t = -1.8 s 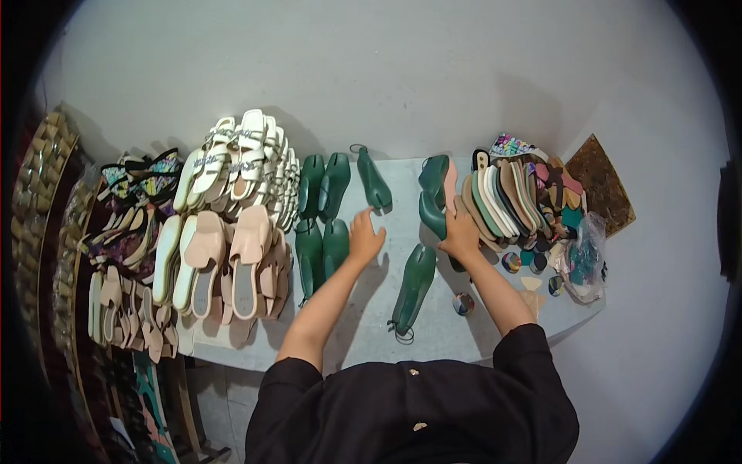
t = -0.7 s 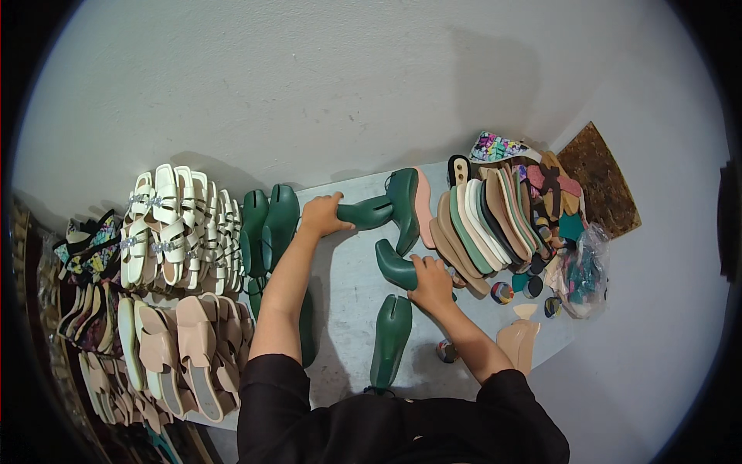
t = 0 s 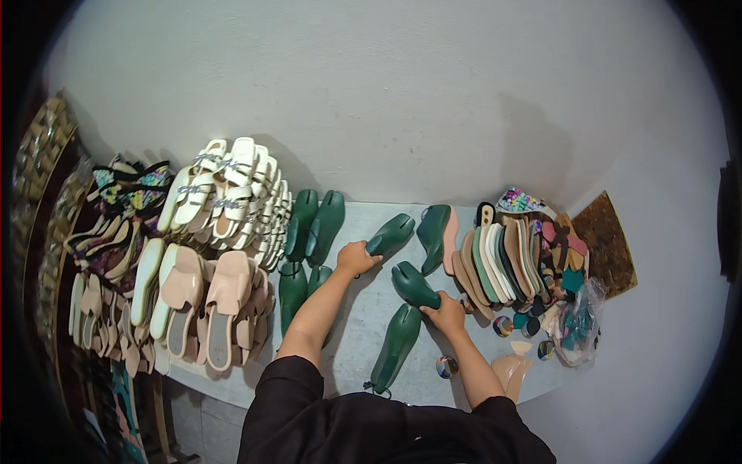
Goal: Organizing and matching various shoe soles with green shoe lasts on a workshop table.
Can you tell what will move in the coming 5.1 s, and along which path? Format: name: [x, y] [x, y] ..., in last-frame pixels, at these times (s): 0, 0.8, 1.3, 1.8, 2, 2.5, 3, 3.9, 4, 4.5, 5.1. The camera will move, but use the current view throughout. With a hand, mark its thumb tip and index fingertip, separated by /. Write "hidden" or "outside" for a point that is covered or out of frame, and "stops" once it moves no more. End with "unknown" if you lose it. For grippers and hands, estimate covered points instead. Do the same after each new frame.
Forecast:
green shoe last: [387, 238] [299, 210] [297, 203] [299, 201] [299, 200] [298, 199] [292, 196] [294, 211] stops
green shoe last: [417, 290] [326, 211] [322, 210] stops
green shoe last: [434, 235] [434, 235] [434, 235] [434, 235] [434, 235] [434, 235] [434, 235] [434, 235] [434, 235] [443, 229] [363, 298]
left hand: [381, 260]/[366, 253] [306, 231]/[292, 236] [302, 219]/[289, 223] [300, 220]/[288, 223] [299, 221]/[287, 220] [300, 221]/[276, 207] [304, 223]/[287, 203] [334, 278]/[335, 267] [335, 275]/[336, 264] [328, 271]/[328, 260] [347, 338]/[361, 280]
right hand: [420, 310]/[437, 299] [323, 205]/[344, 209] [322, 203]/[336, 208] [310, 201]/[326, 198] [306, 207]/[326, 197] [303, 220]/[333, 199] [367, 261]/[376, 246] [394, 312]/[423, 290] [415, 273]/[444, 262] [454, 243]/[464, 247] [375, 265]/[387, 266]

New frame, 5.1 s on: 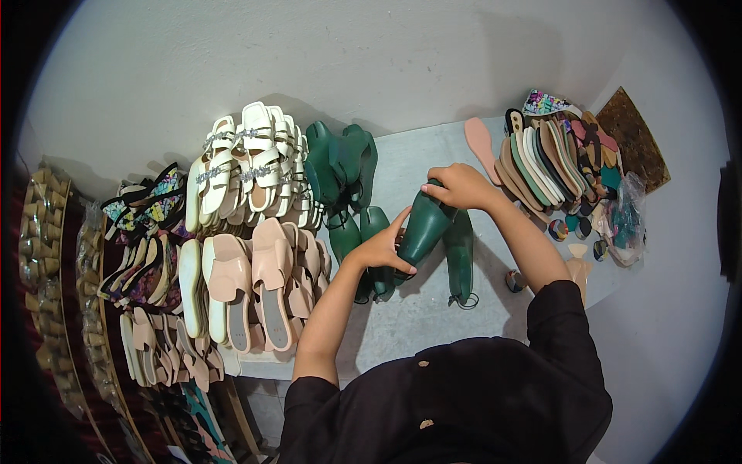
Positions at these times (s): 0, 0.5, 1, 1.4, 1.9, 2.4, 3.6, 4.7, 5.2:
green shoe last: [423, 227] [406, 214] [374, 244] [345, 263] [340, 251] [337, 251] [339, 248] [330, 263] [328, 258]
green shoe last: [459, 255] [459, 251] [430, 266] [394, 258] [370, 247] [366, 244] hidden [364, 241] [362, 236]
left hand: [415, 275]/[411, 211] [405, 236]/[391, 210] [371, 248]/[374, 245] [346, 271]/[348, 267] [337, 254]/[338, 249] [343, 265]/[336, 247] [338, 260]/[324, 247] [360, 301]/[323, 281] [366, 313]/[329, 294]
right hand: [426, 190]/[436, 189] [458, 251]/[480, 232] [436, 271]/[434, 261] [401, 264]/[402, 251] [368, 250]/[386, 244] [363, 246]/[383, 241] unknown

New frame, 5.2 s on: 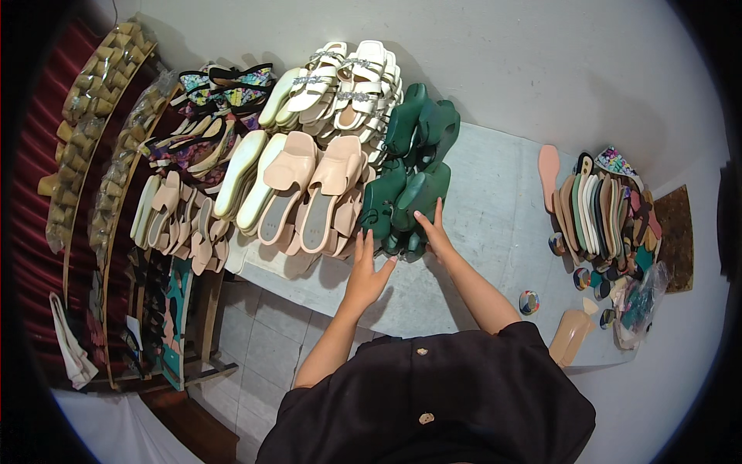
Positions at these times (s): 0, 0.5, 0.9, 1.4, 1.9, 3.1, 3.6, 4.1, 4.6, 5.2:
round multicolored heel piece: [529, 302] [529, 302] [529, 302] [529, 302] [529, 302] [595, 316] stops
black sole: [597, 215] [597, 215] [597, 215] [597, 215] [597, 215] [597, 215] [597, 215] [597, 215] [586, 227] [576, 233]
tan sole: [605, 215] [605, 215] [605, 215] [605, 215] [605, 215] [605, 215] [605, 215] [605, 215] [584, 233] [605, 279]
left hand: [393, 261]/[368, 231] [388, 264]/[363, 241] [390, 264]/[365, 240] [399, 272]/[388, 253] [454, 294]/[454, 280] [537, 320]/[536, 308] [548, 269]/[543, 252] [559, 236]/[545, 226] [567, 246]/[563, 250] [571, 264]/[566, 260]
right hand: [415, 213]/[441, 199] [413, 212]/[438, 204] [415, 218]/[435, 211] [416, 250]/[436, 222] [480, 319]/[492, 302] [584, 322]/[600, 311] [571, 302]/[588, 288] [589, 252]/[599, 240] [568, 284]/[572, 273] [618, 301]/[618, 292]

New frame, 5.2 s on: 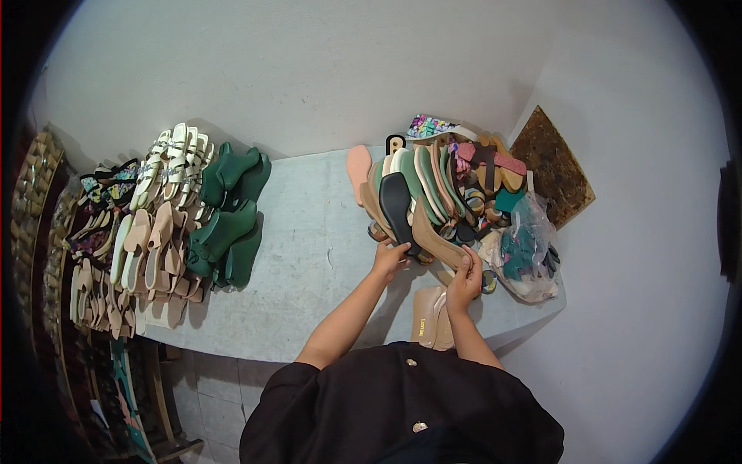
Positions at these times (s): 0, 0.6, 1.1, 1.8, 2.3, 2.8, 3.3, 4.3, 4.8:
black sole: [398, 211] [329, 274] [330, 288] stops
tan sole: [436, 240] [370, 267] [370, 279] [370, 271] stops
beige insole sticker with gold logo: [424, 317] [424, 317] [424, 317] [424, 317] [424, 317] [426, 323] [424, 323] [419, 320] [393, 303]
left hand: [406, 243]/[403, 242] [335, 312]/[337, 311] [322, 314]/[321, 317] [422, 299]/[424, 285] [421, 299]/[428, 287] [421, 301]/[429, 291] [427, 297]/[423, 293] [420, 294]/[418, 291] [370, 286]/[369, 286]
right hand: [466, 256]/[466, 247] [384, 313]/[381, 305] [391, 320]/[390, 308] [432, 324]/[432, 314] [430, 324]/[439, 297] [434, 309]/[436, 301] [432, 301]/[434, 298] [429, 294]/[429, 291] [441, 299]/[437, 293]

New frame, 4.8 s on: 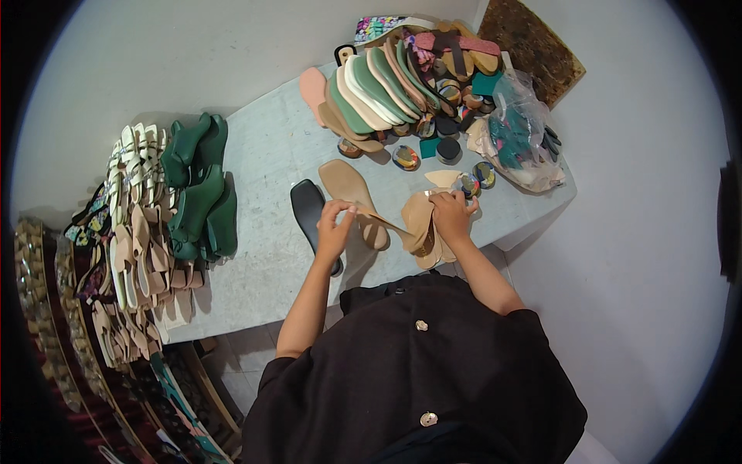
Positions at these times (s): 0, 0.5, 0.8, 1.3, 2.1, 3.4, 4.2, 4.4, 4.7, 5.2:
beige insole sticker with gold logo: [383, 223] [312, 286] [290, 274] [309, 233] [327, 237] stops
left hand: [354, 210]/[353, 210] [281, 271]/[283, 269] [267, 275]/[265, 278] [300, 253]/[300, 242] [328, 257]/[328, 258] [334, 256]/[328, 261] [331, 257]/[326, 261] [333, 258]/[327, 262] [335, 262]/[324, 256] [339, 259]/[317, 220]
right hand: [438, 205]/[432, 199] [440, 206]/[433, 200] [414, 211]/[414, 201] [318, 236]/[315, 226] [319, 219]/[325, 213] [320, 221]/[323, 213] [321, 214]/[325, 210] [321, 215]/[325, 211] [322, 217]/[325, 213] [327, 215]/[323, 191]

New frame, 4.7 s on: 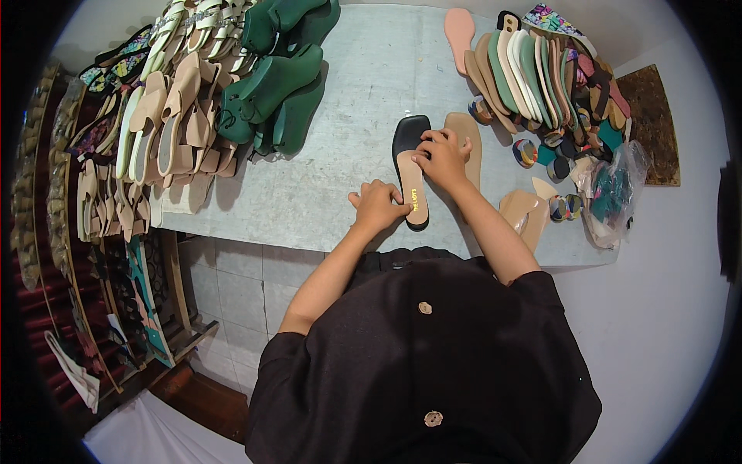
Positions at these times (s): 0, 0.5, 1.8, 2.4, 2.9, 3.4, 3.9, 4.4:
black sole: [409, 166] [409, 166] [409, 166] [409, 166] [409, 166] [409, 166] [409, 162] [378, 146]
beige insole sticker with gold logo: [413, 187] [416, 188] [413, 187] [411, 183] [411, 183] [411, 183] [409, 177] [375, 157]
left hand: [410, 214]/[397, 201] [413, 212]/[408, 161] [411, 234]/[403, 158] [415, 225]/[400, 188] [407, 222]/[409, 199] [411, 232]/[417, 215] [432, 196]/[400, 162] [385, 182]/[365, 148]
right hand: [416, 160]/[420, 158] [421, 161]/[431, 136] [416, 216]/[425, 169] [423, 231]/[418, 204] [424, 202]/[416, 185] [408, 189]/[400, 165] [476, 166]/[474, 151] [523, 218]/[529, 208]

